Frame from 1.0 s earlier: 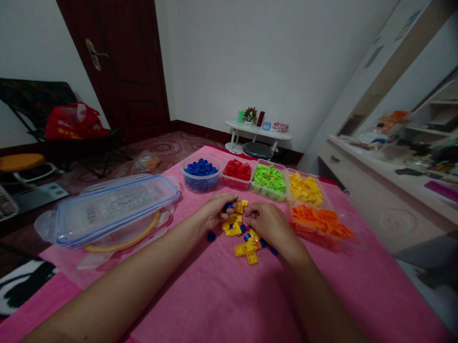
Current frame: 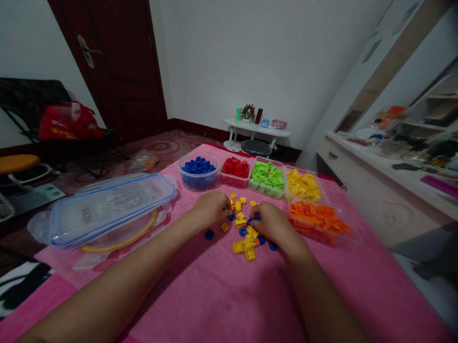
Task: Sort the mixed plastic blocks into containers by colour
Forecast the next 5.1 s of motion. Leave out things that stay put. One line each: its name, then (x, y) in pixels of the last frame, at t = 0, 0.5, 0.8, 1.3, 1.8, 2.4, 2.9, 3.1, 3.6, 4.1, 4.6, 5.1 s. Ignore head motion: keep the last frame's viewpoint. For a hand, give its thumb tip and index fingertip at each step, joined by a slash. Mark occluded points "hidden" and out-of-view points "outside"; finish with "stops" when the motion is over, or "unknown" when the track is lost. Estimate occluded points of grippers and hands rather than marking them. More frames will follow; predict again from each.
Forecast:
handful of blue blocks: (232, 206) (234, 207) (240, 217) (214, 194) (209, 190) (221, 206) (213, 178) (202, 158) hidden hidden hidden hidden
blue round block: (209, 234) (209, 234) (209, 234) (209, 234) (206, 234) (233, 202) hidden hidden hidden hidden hidden hidden
small orange block: hidden hidden hidden hidden hidden hidden (269, 237) (269, 237) (269, 237) (269, 237) (264, 227) hidden
pile of yellow blocks: (243, 228) (243, 228) (243, 228) (243, 228) (243, 228) (243, 228) (243, 228) (243, 228) (240, 211) (244, 212) (242, 216) (242, 216)
left hand: (228, 211)/(229, 211) (236, 212)/(235, 213) (246, 207)/(250, 213) (223, 183)/(222, 188) (217, 180)/(217, 184) (230, 181)/(236, 200) (223, 168)/(224, 172) (210, 142)/(212, 150) (273, 266)/(277, 262) (240, 232)/(239, 234) (241, 215)/(238, 205) (228, 213)/(235, 210)
right hand: (257, 221)/(252, 220) (253, 217)/(250, 217) (252, 208)/(248, 208) (245, 232)/(247, 228) (211, 234)/(206, 233) (233, 207)/(228, 198) (272, 187)/(268, 185) (274, 188)/(271, 188) (264, 212)/(256, 201) (258, 211)/(253, 206) (269, 239)/(263, 230) (257, 218)/(257, 218)

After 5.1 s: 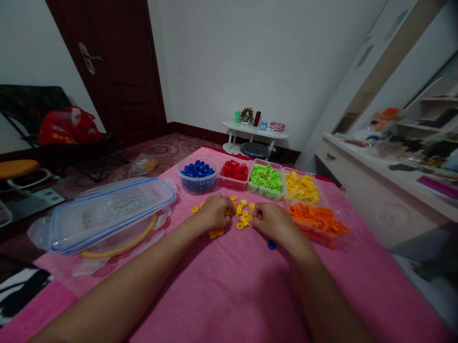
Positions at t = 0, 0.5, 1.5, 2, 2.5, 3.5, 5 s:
left hand: (227, 217)/(234, 213) (234, 216)/(238, 215) (246, 205)/(238, 215) (255, 204)/(249, 217) (258, 210)/(253, 199) (200, 203)/(205, 201) (243, 197)/(241, 191)
right hand: (256, 221)/(256, 221) (250, 216)/(249, 215) (242, 212)/(237, 200) (269, 200)/(263, 196) (279, 202)/(277, 193) (283, 199)/(280, 197) (232, 203)/(229, 200)

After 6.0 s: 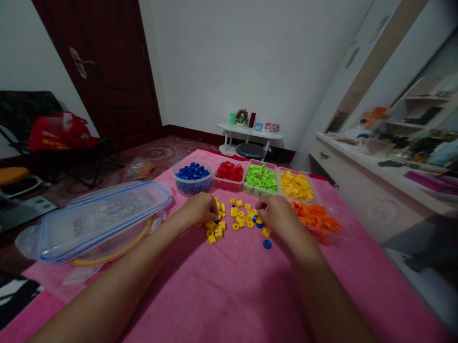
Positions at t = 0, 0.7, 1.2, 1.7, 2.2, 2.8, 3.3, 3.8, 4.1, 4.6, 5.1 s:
blue wheel block: hidden hidden hidden hidden hidden (237, 203) (223, 273) (223, 273) (223, 273) (223, 273) (210, 277)
handful of blue blocks: hidden hidden hidden hidden hidden (229, 207) (226, 211) (223, 215) (222, 217) (214, 200) (212, 198)
left hand: (213, 216)/(215, 217) (216, 226)/(220, 222) (210, 204)/(216, 202) (212, 205)/(215, 205) (211, 213)/(214, 212) (230, 192)/(239, 206) (219, 220)/(221, 219) (217, 228)/(221, 221) (221, 217)/(220, 218) (223, 197)/(223, 196) (219, 193)/(220, 190)
right hand: (264, 210)/(257, 210) (263, 213)/(264, 217) (261, 221)/(260, 216) unknown

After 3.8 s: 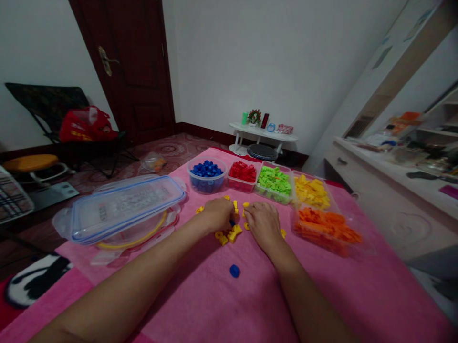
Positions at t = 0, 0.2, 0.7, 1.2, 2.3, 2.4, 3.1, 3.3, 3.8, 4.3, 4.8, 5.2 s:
blue wheel block: (235, 271) (235, 271) (235, 271) (227, 275) hidden hidden hidden hidden hidden hidden hidden hidden
handful of blue blocks: (236, 215) (235, 217) (229, 200) (226, 197) (235, 214) (235, 213) (231, 189) (220, 160) hidden hidden hidden hidden
handful of yellow blocks: hidden hidden hidden hidden hidden hidden hidden hidden (261, 220) (256, 216) (251, 212) (313, 192)
left hand: (229, 228)/(233, 221) (234, 217)/(232, 218) (238, 197)/(237, 196) (233, 193)/(235, 190) (246, 204)/(247, 210) (247, 204)/(247, 211) (241, 180)/(241, 185) (225, 147)/(228, 156) (240, 216)/(243, 214) (242, 214)/(244, 213) (255, 202)/(248, 206) (251, 202)/(247, 210)
right hand: (248, 212)/(246, 213) (255, 210)/(254, 215) (256, 214)/(255, 213) (233, 267)/(223, 267) (283, 241)/(283, 236) (282, 248)/(278, 241) (275, 195)/(273, 198) (276, 195)/(273, 199) (269, 217)/(261, 214) (260, 216)/(254, 212) (250, 212)/(248, 203) (308, 194)/(312, 188)

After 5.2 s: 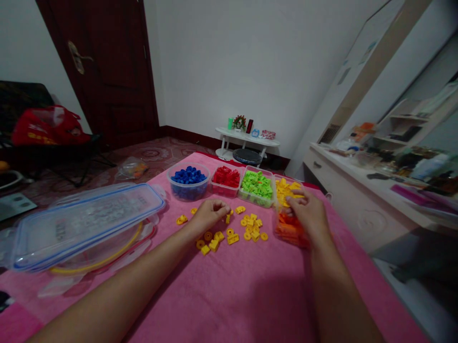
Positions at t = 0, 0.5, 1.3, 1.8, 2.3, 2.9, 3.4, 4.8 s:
pile of yellow blocks: (229, 231) (229, 231) (214, 231) (230, 222) (224, 230) (224, 230) (213, 233) (212, 233)
left hand: (232, 208)/(228, 216) (229, 215)/(230, 213) (210, 219)/(215, 216) (205, 213)/(210, 212) (220, 204)/(224, 206) (211, 196)/(219, 203) (207, 193)/(217, 202) (197, 189)/(206, 199)
right hand: (285, 197)/(289, 191) (265, 211)/(260, 207) (220, 231)/(218, 225) (211, 239)/(205, 241) (246, 222)/(241, 215) (238, 219)/(236, 213) (214, 219)/(213, 221) (203, 222)/(202, 219)

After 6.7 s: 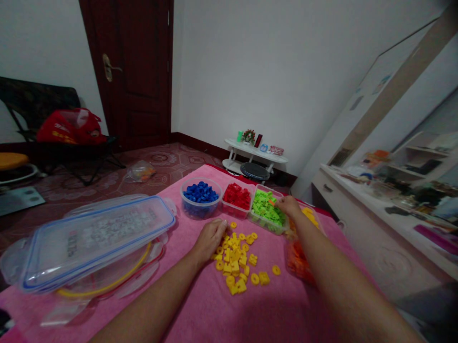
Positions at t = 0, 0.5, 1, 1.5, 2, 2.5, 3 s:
right hand: (276, 203)/(277, 207) (319, 240)/(317, 241) (323, 270)/(324, 272) (309, 245)/(311, 249) (311, 253)/(312, 254) (302, 233)/(302, 236) (300, 235)/(299, 239)

